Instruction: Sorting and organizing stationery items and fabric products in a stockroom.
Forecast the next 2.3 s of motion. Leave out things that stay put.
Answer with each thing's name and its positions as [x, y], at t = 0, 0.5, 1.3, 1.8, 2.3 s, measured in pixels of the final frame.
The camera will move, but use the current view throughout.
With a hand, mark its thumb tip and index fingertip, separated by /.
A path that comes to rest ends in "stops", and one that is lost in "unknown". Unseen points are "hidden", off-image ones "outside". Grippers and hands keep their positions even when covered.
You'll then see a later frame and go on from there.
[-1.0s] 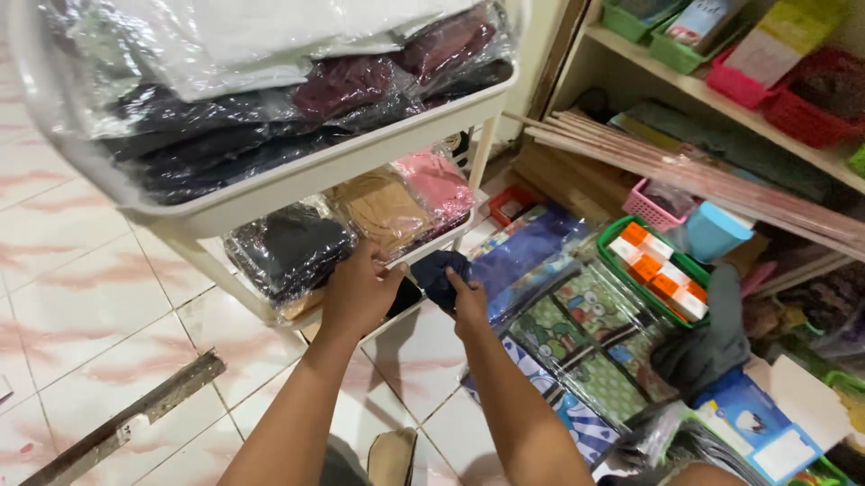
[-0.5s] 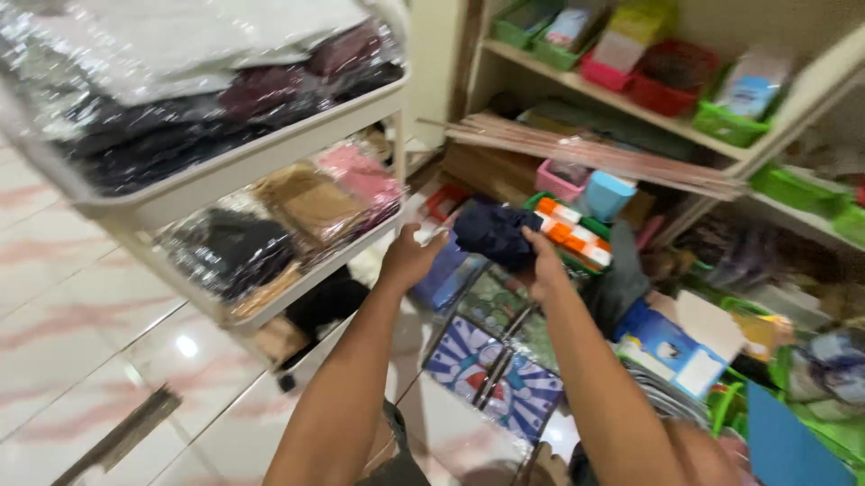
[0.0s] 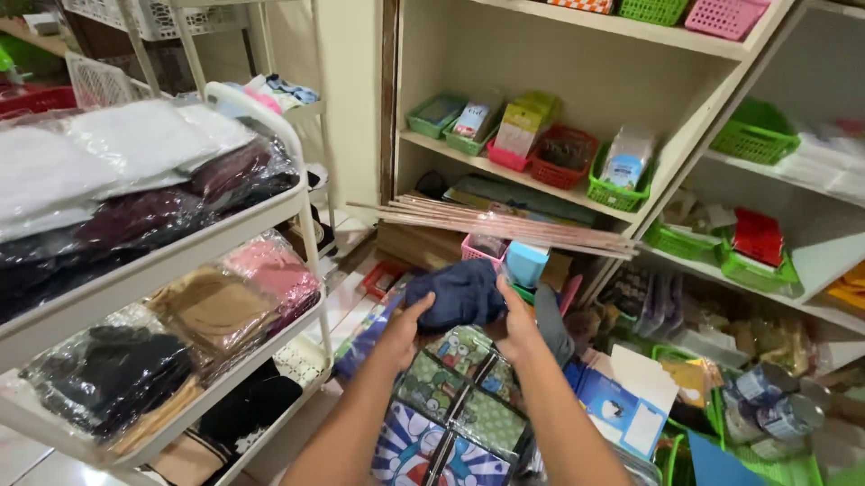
navy blue fabric bundle: [456, 293] [437, 270] [441, 284] [443, 283] [432, 288]
left hand: [427, 290]/[433, 285] [419, 285]/[407, 279] [417, 279]/[446, 280] [430, 292]/[447, 290] [421, 289]/[440, 288]
right hand: [504, 286]/[492, 284] [437, 280]/[467, 262] [449, 277]/[458, 263] [452, 280]/[456, 275] [452, 277]/[461, 291]

